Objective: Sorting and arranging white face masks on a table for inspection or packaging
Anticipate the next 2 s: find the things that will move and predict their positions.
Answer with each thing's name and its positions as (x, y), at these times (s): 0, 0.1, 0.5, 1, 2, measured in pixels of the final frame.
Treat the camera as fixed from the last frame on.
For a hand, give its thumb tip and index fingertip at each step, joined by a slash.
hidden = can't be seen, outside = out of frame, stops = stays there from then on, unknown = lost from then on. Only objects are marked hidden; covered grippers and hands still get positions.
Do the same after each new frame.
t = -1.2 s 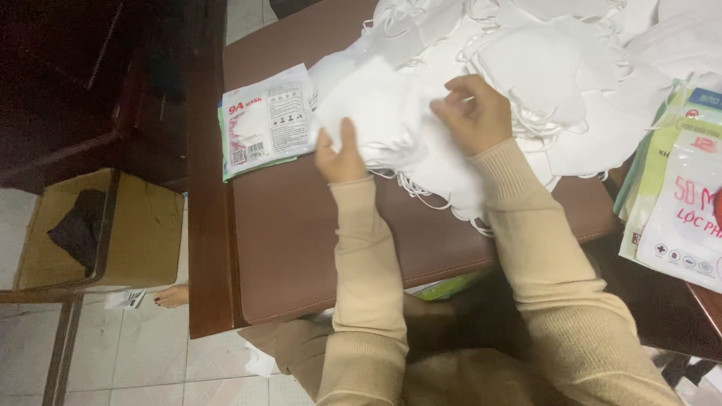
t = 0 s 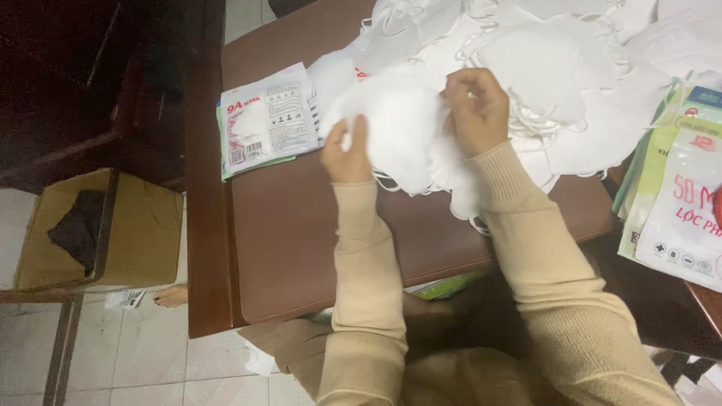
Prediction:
stack of white face masks: (381, 130) (359, 120) (350, 117) (360, 120) (379, 132)
white face mask: hidden hidden (429, 119) (436, 105) (387, 118)
left hand: (361, 118)/(355, 117) (327, 122)/(325, 116) (323, 115)/(322, 115) (336, 125)/(335, 113) (358, 125)/(342, 119)
right hand: (450, 79)/(451, 83) (445, 93)/(448, 86) (425, 133)/(445, 88) (461, 86)/(467, 81) (440, 88)/(445, 81)

